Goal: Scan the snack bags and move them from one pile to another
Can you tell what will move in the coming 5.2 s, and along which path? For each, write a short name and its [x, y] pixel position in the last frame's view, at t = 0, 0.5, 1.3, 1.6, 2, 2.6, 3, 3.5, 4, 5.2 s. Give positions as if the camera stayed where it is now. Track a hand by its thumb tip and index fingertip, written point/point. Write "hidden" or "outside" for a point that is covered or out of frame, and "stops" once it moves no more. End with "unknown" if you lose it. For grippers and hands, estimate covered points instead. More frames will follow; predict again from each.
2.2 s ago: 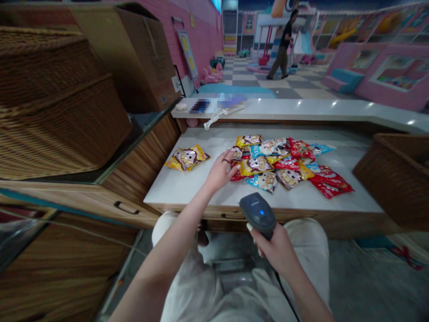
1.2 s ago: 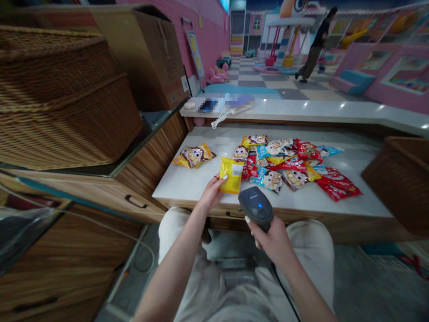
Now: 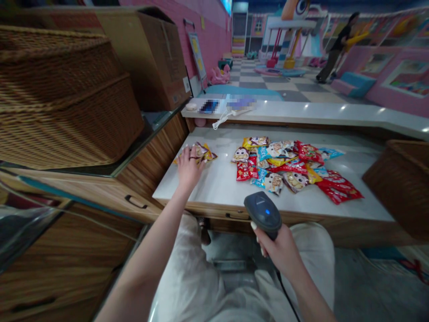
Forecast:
gray barcode scanner: [263, 212] [266, 210] [265, 211] [261, 210] [254, 207] [256, 210] [265, 212] [274, 213] [273, 213] [263, 206]
red snack bag: [247, 169] [247, 169] [237, 175] [236, 182] [236, 185] [233, 184] [196, 165] [203, 172] stops
blue snack bag: [268, 182] [268, 182] [268, 182] [268, 182] [268, 182] [268, 182] [268, 182] [268, 182] [256, 175] [234, 178]
left hand: [203, 161]/[195, 146] [209, 158]/[201, 139] [228, 169]/[230, 169] [226, 171]/[225, 173] [228, 177]/[229, 175] [226, 175]/[225, 174] [201, 166]/[201, 161] [261, 189]/[265, 173] [253, 179]/[255, 173] [227, 172]/[230, 179]
right hand: [252, 225]/[257, 235] [254, 222]/[259, 233] [255, 223]/[258, 233] [251, 221]/[257, 233] [245, 220]/[249, 229] [246, 224]/[253, 236] [254, 226]/[259, 237] [262, 227]/[267, 239] [261, 226]/[265, 237] [251, 219]/[256, 230]

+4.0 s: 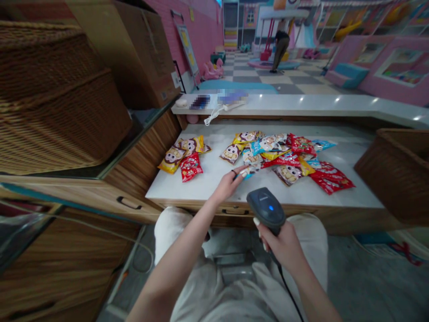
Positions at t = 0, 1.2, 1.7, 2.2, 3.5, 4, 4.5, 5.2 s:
gray barcode scanner: [266, 207] [256, 201] [262, 205] [264, 204] hidden [250, 205] stops
blue snack bag: [248, 171] [226, 175] [192, 150] [183, 159] stops
yellow snack bag: [232, 153] [232, 153] [232, 153] [232, 154] [231, 171] stops
left hand: [246, 174]/[249, 168] [219, 168]/[223, 176] [196, 155]/[191, 147] [227, 158]/[222, 145] [224, 170]/[228, 168] [223, 169]/[228, 167] [226, 171]/[227, 171] [223, 168]/[225, 170]
right hand: [254, 221]/[259, 232] [244, 214]/[250, 225] [250, 217]/[256, 229] [253, 216]/[258, 227] unknown

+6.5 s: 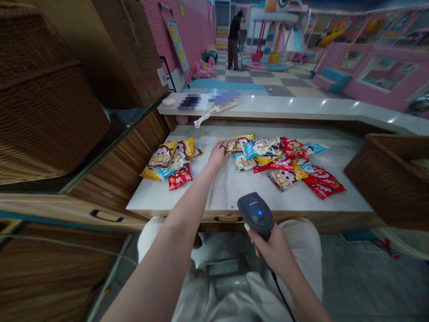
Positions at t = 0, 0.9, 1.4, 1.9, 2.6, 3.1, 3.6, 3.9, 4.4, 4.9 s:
gray barcode scanner: [256, 212] [249, 216] [249, 210] [250, 210] [255, 212] [263, 207] [269, 207] [259, 209] [251, 208] [248, 208]
yellow snack bag: [230, 146] [224, 187] [222, 187] [222, 187] [183, 160] [186, 156] stops
blue snack bag: [261, 147] [261, 147] [261, 147] [261, 147] [261, 147] [261, 147] [251, 146] [223, 173] [223, 179] [223, 179]
left hand: [228, 154]/[229, 142] [223, 180]/[217, 172] [221, 181]/[216, 168] [221, 181]/[216, 169] [197, 171]/[193, 155] [247, 163]/[249, 147] [251, 152]/[252, 144] [216, 167]/[219, 169] [222, 180]/[222, 174] [223, 182]/[222, 173]
right hand: [247, 227]/[251, 236] [240, 230]/[245, 238] [241, 225]/[245, 233] [241, 225]/[246, 234] [244, 224]/[249, 233] [253, 219]/[258, 229] [259, 218]/[263, 228] [250, 222]/[255, 231] [243, 224]/[247, 231] [239, 222]/[244, 232]

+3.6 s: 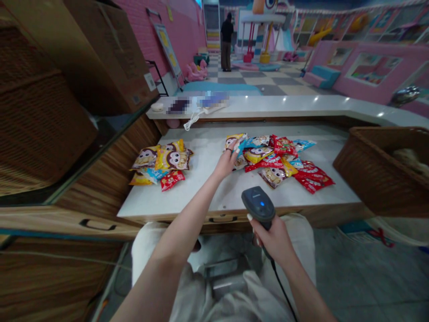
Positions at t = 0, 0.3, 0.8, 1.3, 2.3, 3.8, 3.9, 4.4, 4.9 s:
gray barcode scanner: [259, 205] [249, 208] [240, 207] [238, 207] [245, 207] [244, 208] [242, 208] stops
blue snack bag: [239, 146] [213, 174] [211, 182] [210, 182] [183, 175] [174, 179] stops
blue snack bag: [240, 161] [240, 161] [240, 161] [240, 161] [240, 161] [221, 183] stops
left hand: [240, 152]/[241, 144] [206, 169]/[210, 170] [211, 182]/[212, 175] [213, 184]/[213, 175] [194, 181]/[189, 166] [216, 178]/[215, 174] [217, 178]/[215, 175] [212, 176]/[215, 174] [217, 180]/[213, 177]
right hand: [249, 217]/[254, 226] [240, 221]/[246, 229] [233, 223]/[237, 230] [229, 222]/[235, 231] [236, 221]/[241, 229] [234, 223]/[240, 232] [232, 223]/[238, 232] [230, 223]/[236, 233] [229, 224]/[235, 232]

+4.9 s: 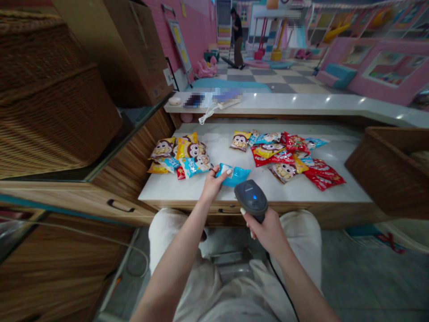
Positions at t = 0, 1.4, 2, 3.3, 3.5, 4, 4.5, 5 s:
blue snack bag: [233, 175] [201, 153] [177, 138] [181, 145] stops
yellow snack bag: [241, 140] [241, 140] [241, 140] [235, 172] [234, 175] [236, 175] [236, 176] [188, 139]
left hand: [230, 171]/[226, 169] [190, 150]/[195, 149] [194, 158]/[184, 140] [224, 163]/[229, 162] [231, 170]/[230, 164] [227, 167]/[231, 168] [227, 167]/[231, 169] [180, 138]/[183, 133]

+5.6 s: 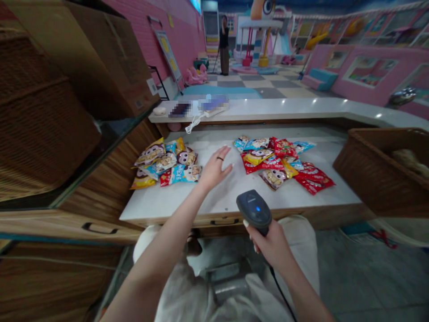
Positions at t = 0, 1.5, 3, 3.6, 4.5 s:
gray barcode scanner: [254, 209] [246, 211] [244, 212] [253, 210] [264, 212]
yellow snack bag: [257, 157] [221, 178] [154, 180] [160, 175] [160, 175]
red snack bag: [270, 164] [270, 164] [270, 164] [270, 164] [248, 162]
left hand: [231, 166]/[231, 148] [222, 183]/[217, 176] [182, 181]/[157, 173] [206, 173]/[197, 156] [237, 160]/[239, 158]
right hand: [245, 223]/[251, 234] [238, 225]/[244, 233] [234, 226]/[240, 234] [244, 224]/[250, 233] [254, 224]/[259, 236]

